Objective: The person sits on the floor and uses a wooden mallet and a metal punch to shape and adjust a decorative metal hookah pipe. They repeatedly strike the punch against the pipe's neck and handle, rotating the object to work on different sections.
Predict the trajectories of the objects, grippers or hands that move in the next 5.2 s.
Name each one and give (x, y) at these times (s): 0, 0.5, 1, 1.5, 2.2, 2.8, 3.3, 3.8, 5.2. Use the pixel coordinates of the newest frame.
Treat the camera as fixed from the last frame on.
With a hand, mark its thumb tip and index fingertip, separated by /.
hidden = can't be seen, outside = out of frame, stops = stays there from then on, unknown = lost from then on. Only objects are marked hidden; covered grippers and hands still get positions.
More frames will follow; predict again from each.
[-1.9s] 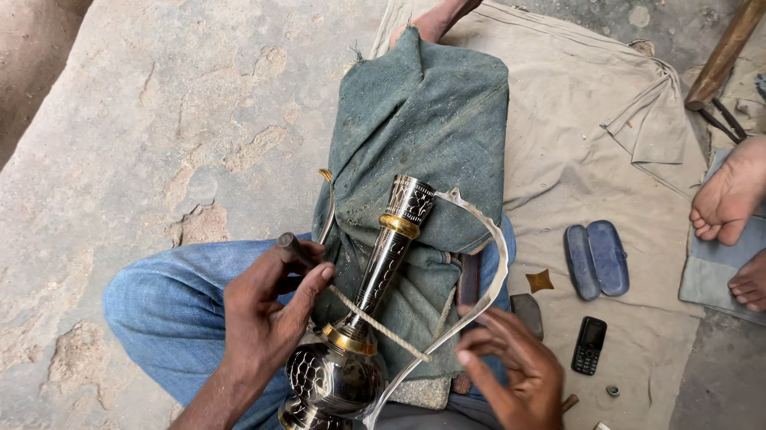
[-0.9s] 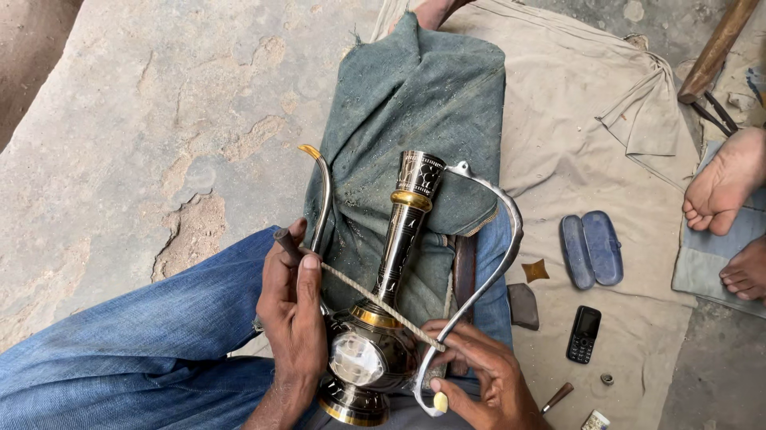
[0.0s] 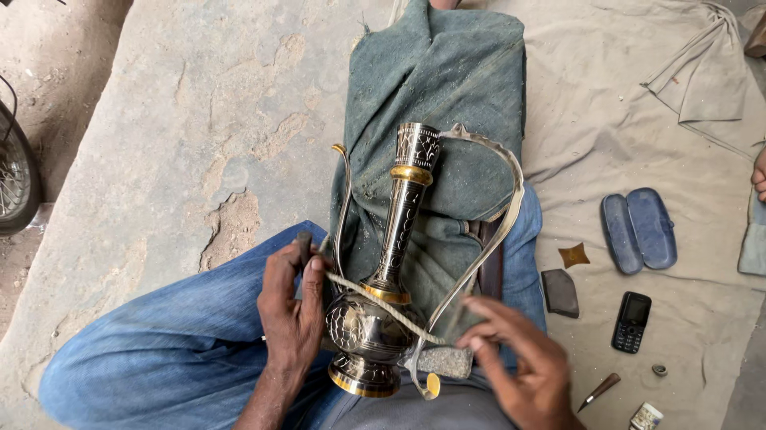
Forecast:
dark metal punch: (304, 248) (315, 195) (429, 156) (410, 129) (446, 156) (466, 185) (473, 179) (472, 179) (464, 180)
flat wooden mallet stick: (491, 272) (491, 272) (498, 266) (550, 258) (560, 235) (587, 199) (537, 213) (553, 199) (583, 203)
thin beige rope loop: (381, 303) (396, 300) stops
left hand: (314, 264)/(315, 258) (343, 219)/(342, 191) (415, 187)/(427, 152) (414, 162)/(415, 131) (437, 184)/(445, 158) (452, 200)/(466, 173) (428, 187)/(470, 165) (427, 188)/(470, 165) (444, 188)/(478, 162)
right hand: (479, 341)/(474, 310) (483, 345)/(491, 272) (470, 346)/(477, 270) (522, 324)/(533, 260) (529, 298)/(561, 246) (535, 285)/(546, 265) (536, 284)/(540, 253) (541, 286)/(541, 252) (535, 285)/(538, 257)

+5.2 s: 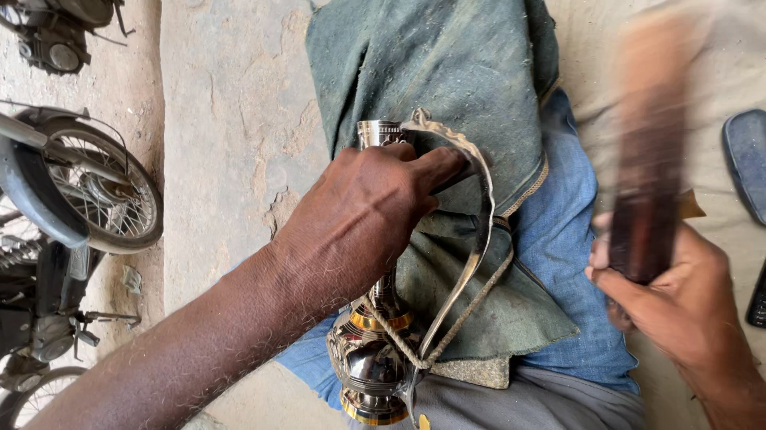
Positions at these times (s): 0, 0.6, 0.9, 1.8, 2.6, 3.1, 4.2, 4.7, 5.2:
dark metal punch: (449, 179) (454, 180) (418, 178) (417, 165) (408, 168) (398, 163) (387, 164) (382, 165) (379, 161)
flat wooden mallet stick: (649, 167) (706, 252) (716, 231) (633, 184) (563, 147) (509, 152) (517, 115) (473, 126) (479, 96)
left hand: (423, 195)/(465, 151) (405, 190)/(437, 161) (408, 211)/(417, 169) (405, 211)/(411, 156) (402, 210)/(400, 155) (398, 207)/(396, 150) (387, 212)/(387, 153) (385, 207)/(384, 151) (383, 205)/(383, 151)
right hand: (598, 269)/(601, 232) (629, 267)/(660, 245) (643, 268)/(684, 238) (607, 341)/(659, 208) (555, 282)/(575, 148) (561, 271)/(565, 146) (535, 244)/(562, 103) (514, 237)/(537, 102) (492, 240)/(512, 105)

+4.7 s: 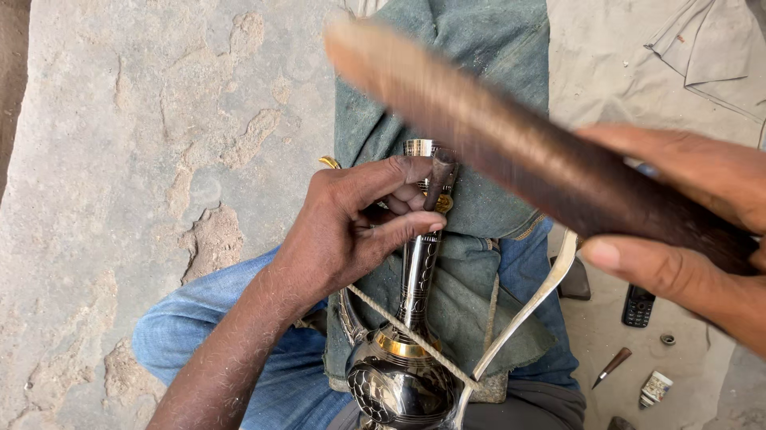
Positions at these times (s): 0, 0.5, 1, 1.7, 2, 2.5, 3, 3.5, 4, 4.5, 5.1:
dark metal punch: (437, 183) (428, 179) (414, 198) (481, 185) (479, 172) (487, 171) (482, 171) (471, 170) (470, 166) (461, 174) (457, 167)
flat wooden mallet stick: (539, 155) (553, 130) (473, 160) (689, 178) (646, 165) (593, 187) (653, 170) (608, 210) (602, 179) (599, 214) (601, 202)
left hand: (437, 226)/(439, 169) (430, 224)/(433, 169) (421, 224)/(419, 177) (469, 212)/(482, 176) (475, 212)/(480, 171) (474, 209)/(488, 154) (471, 211)/(481, 155) (469, 207)/(474, 157) (465, 208)/(469, 157) (462, 207)/(468, 150) (459, 206)/(460, 146)
right hand: (594, 254)/(590, 143) (582, 256)/(566, 142) (536, 247)/(531, 141) (622, 255)/(636, 233) (587, 273)/(596, 266) (623, 312)/(650, 227) (652, 298)/(661, 172) (634, 300)/(624, 183) (646, 310)/(627, 211) (654, 299)/(619, 199) (644, 281)/(605, 179)

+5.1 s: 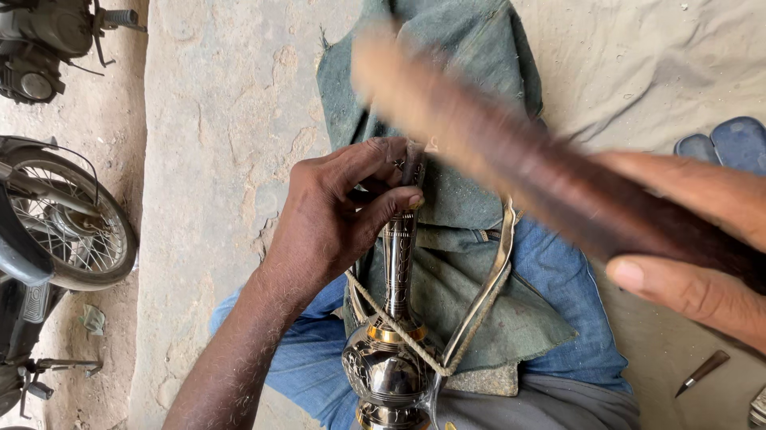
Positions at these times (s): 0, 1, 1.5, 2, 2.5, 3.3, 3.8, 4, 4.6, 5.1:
engraved black and gold metal ewer (hookah pipe): (397, 291) (397, 291) (397, 291) (397, 291) (397, 291) (404, 278) (339, 336) (346, 345) (438, 264) (466, 209)
dark metal punch: (410, 166) (398, 169) (393, 156) (389, 169) (382, 163) (392, 224) (311, 305) (317, 312) (389, 234) (374, 205)
flat wooden mallet stick: (563, 185) (413, 190) (366, 155) (352, 184) (344, 127) (509, 333) (492, 322) stops
thin beige rope loop: (395, 327) (395, 327) (395, 327) (395, 327) (395, 327) (395, 327) (395, 327) (465, 336) (444, 291) (429, 261)
left hand: (417, 202)/(412, 147) (405, 199)/(396, 150) (401, 198)/(393, 151) (398, 200)/(391, 155) (396, 200)/(387, 166) (419, 239)/(394, 202) (348, 295)/(320, 243) (357, 300)/(343, 248) (416, 239)/(454, 227) (390, 202)/(403, 189)
right hand: (602, 267)/(573, 159) (593, 259)/(580, 156) (597, 266)/(581, 163) (580, 268)/(560, 162) (517, 214)/(512, 94) (566, 278)/(591, 248) (555, 241)/(563, 212) (512, 249)/(512, 222) (478, 242)/(472, 211) (520, 214)/(530, 201)

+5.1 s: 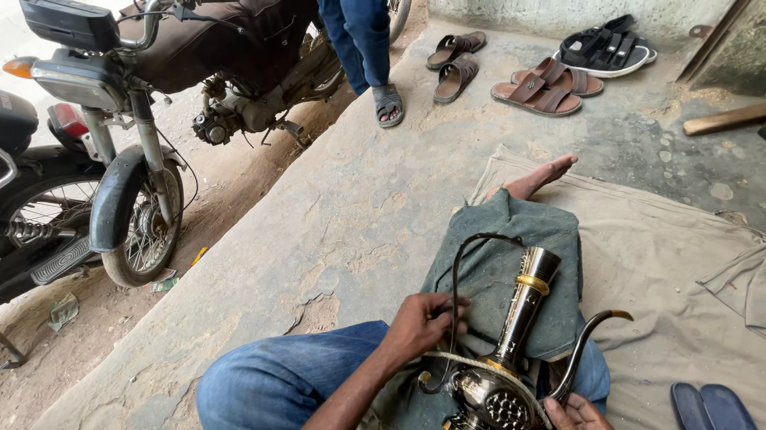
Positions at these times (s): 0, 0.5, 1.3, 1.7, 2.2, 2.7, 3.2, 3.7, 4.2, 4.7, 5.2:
dark metal punch: (440, 312) (423, 368) (440, 321) (512, 241) (545, 211) (558, 229) (540, 194) (591, 237) (591, 233) (588, 231) (597, 245)
flat wooden mallet stick: (559, 375) (559, 375) (576, 404) outside (686, 381) (656, 289) (583, 281) (663, 279) (714, 254) (718, 243) (753, 254)
left hand: (456, 314)/(465, 311) (451, 370)/(447, 374) (432, 334)/(439, 312) (521, 264)/(523, 246) (548, 239)/(540, 231) (544, 247)/(557, 228) (553, 224)/(554, 211) (569, 255)/(600, 223) (571, 252)/(596, 221) (570, 253)/(580, 229) (572, 264)/(598, 235)
right hand: (543, 379)/(551, 374) (519, 380)/(532, 352) outside/(574, 416) outside outside (644, 420)/(662, 408) (581, 393)/(596, 388) (661, 411)/(688, 402) outside outside outside

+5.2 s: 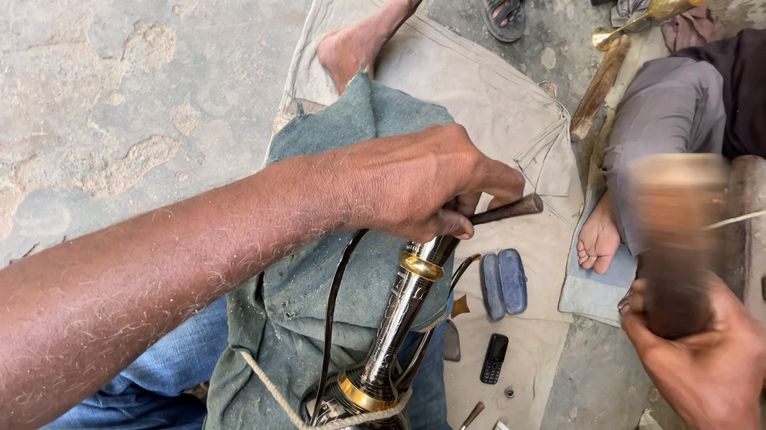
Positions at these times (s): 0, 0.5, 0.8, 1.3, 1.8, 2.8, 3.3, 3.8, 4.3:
dark metal punch: (504, 211) (505, 245) (505, 250) (489, 263) (493, 198) (486, 200) (475, 185) (512, 178) (495, 190)
flat wooden mallet stick: (676, 251) (677, 293) (720, 340) (729, 386) (659, 280) (734, 272) (702, 170) (683, 309) (603, 239)
left hand: (469, 236)/(507, 195) (470, 251)/(521, 237) (471, 254)/(527, 245) (460, 257)/(487, 255) (467, 228)/(496, 185) (457, 221)/(482, 191) (449, 217)/(452, 194) (489, 205)/(501, 183) (471, 222)/(492, 185)
right hand: (634, 307)/(651, 298) (618, 316)/(643, 304) (623, 310)/(638, 311) (623, 339)/(655, 340) (632, 322)/(660, 294) (652, 298)/(654, 269) (632, 345)/(596, 345) (615, 283)/(619, 261) (609, 299)/(624, 275)

